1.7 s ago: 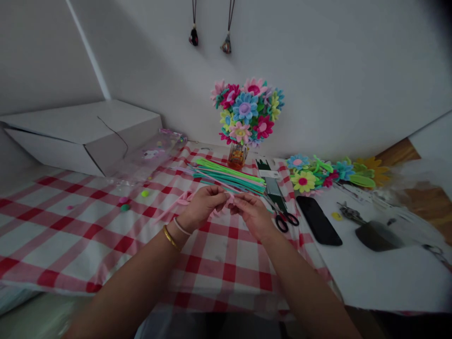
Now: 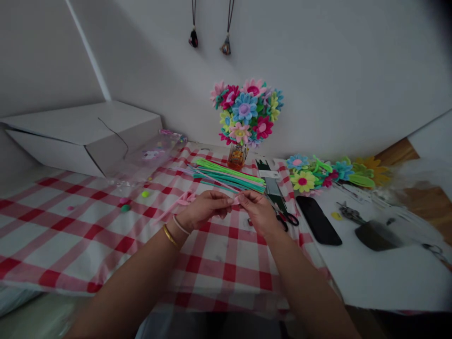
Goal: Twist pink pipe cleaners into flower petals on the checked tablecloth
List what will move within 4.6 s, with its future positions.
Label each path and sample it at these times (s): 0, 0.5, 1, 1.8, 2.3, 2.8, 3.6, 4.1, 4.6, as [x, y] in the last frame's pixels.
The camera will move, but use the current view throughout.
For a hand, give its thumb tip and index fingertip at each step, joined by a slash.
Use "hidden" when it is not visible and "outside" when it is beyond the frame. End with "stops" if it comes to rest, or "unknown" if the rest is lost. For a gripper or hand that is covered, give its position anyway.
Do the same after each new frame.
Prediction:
right hand: [240, 196]/[238, 198] [239, 197]/[236, 201] [241, 195]/[239, 198] [240, 196]/[241, 204] [240, 197]/[241, 205] [236, 199]/[238, 208] [234, 203]/[232, 205] [236, 201]/[234, 201] [237, 201]/[234, 200]

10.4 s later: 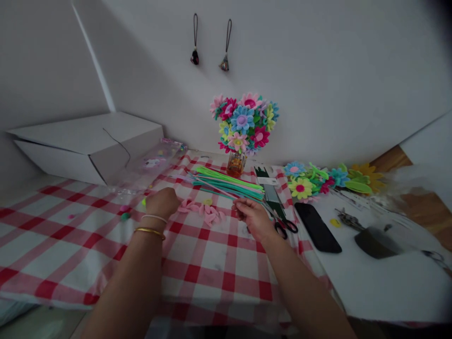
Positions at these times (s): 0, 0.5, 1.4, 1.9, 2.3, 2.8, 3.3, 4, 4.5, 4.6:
pink pipe cleaner: hidden hidden [230, 200] [234, 222] [232, 234] [225, 231] [254, 207] [247, 206] [243, 212] [241, 212]
pink pipe cleaner: hidden hidden hidden hidden [202, 182] [211, 196] [234, 217] [220, 194] [228, 208] [228, 207]
left hand: [174, 201]/[173, 201] [177, 195]/[178, 196] [213, 200]/[212, 204] [171, 203]/[172, 203] [200, 191]/[200, 191] [212, 202]/[210, 212] [227, 217]/[227, 219] [219, 198]/[221, 199] [229, 210]/[227, 215] [232, 215]/[229, 220]
right hand: [238, 203]/[235, 203] [236, 205]/[233, 205] [229, 211]/[227, 216] [231, 218]/[232, 219] [227, 230]/[227, 230] [229, 230]/[228, 230] [254, 203]/[254, 205] [245, 205]/[242, 202] [239, 212]/[240, 215] [239, 212]/[240, 214]

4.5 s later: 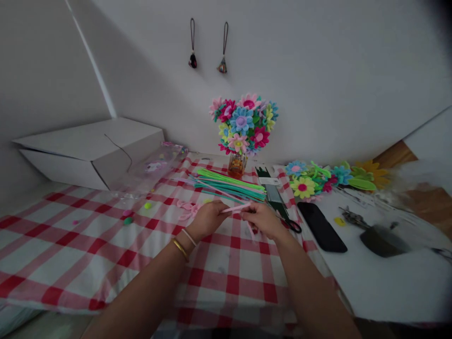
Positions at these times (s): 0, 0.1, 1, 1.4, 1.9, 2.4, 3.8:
pink pipe cleaner: [245, 214] [243, 213] [238, 211] [239, 211] [240, 210] [235, 207] [237, 216]
pink pipe cleaner: [230, 210] [230, 208] [223, 201] [224, 200] [224, 199] [218, 197] [242, 230]
left hand: [231, 212]/[230, 216] [235, 217]/[232, 222] [238, 216]/[238, 218] [237, 216]/[238, 219] [238, 213]/[239, 218] [233, 210]/[232, 215] [232, 217]/[235, 215]
right hand: [242, 214]/[242, 216] [242, 214]/[243, 215] [243, 205]/[243, 207] [243, 208]/[237, 206] [243, 205]/[241, 206] [249, 198]/[248, 197] [240, 212]/[241, 216]

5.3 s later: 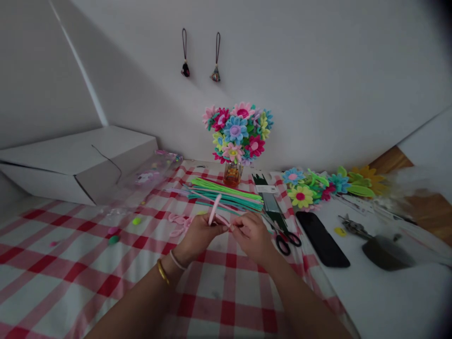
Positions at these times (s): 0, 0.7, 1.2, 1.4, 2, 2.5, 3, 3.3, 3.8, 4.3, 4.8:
pink pipe cleaner: [213, 212] [215, 214] [206, 208] [207, 208] [203, 207] [214, 211] [208, 209] [208, 209] [219, 213] [210, 208] [223, 217]
left hand: [229, 227]/[227, 227] [226, 222]/[225, 220] [227, 218]/[225, 218] [228, 221]/[226, 221] [225, 217]/[224, 224] [229, 224]/[223, 233] [228, 218]/[226, 226] [227, 217]/[225, 223] [228, 225]/[224, 233] [225, 219]/[218, 228] [230, 231]/[228, 241]
right hand: [234, 226]/[233, 230] [234, 221]/[232, 226] [233, 220]/[232, 220] [232, 221]/[231, 220] [230, 223]/[230, 223] [230, 224]/[230, 226] [235, 221]/[232, 223] [230, 223]/[228, 226] [230, 231]/[231, 235] [230, 230]/[228, 219] [233, 227]/[232, 224]

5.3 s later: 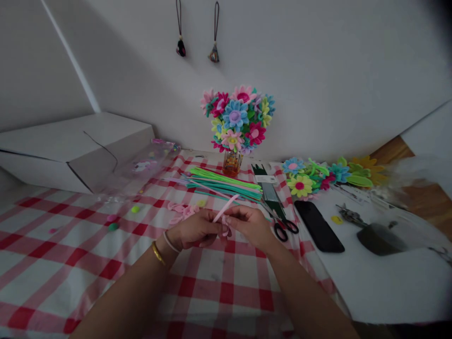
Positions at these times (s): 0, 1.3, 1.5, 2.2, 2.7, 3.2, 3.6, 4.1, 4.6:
pink pipe cleaner: [225, 226] [223, 220] [223, 219] [227, 225] [224, 216] [228, 220] [227, 220] [229, 209] [227, 209]
pink pipe cleaner: [223, 210] [213, 200] [213, 200] [214, 204] [208, 198] [227, 228] [212, 199] [211, 198] [203, 192]
left hand: [228, 229]/[228, 234] [224, 218]/[223, 224] [225, 218]/[226, 222] [225, 223]/[225, 229] [224, 215]/[223, 220] [228, 217]/[230, 219] [226, 221]/[226, 225] [228, 209]/[227, 214] [224, 207]/[223, 208]
right hand: [228, 219]/[224, 216] [227, 222]/[222, 216] [227, 220]/[223, 217] [229, 225]/[231, 233] [228, 219]/[227, 218] [232, 209]/[234, 220] [230, 221]/[232, 229] [237, 204]/[237, 217] [233, 210]/[232, 211]

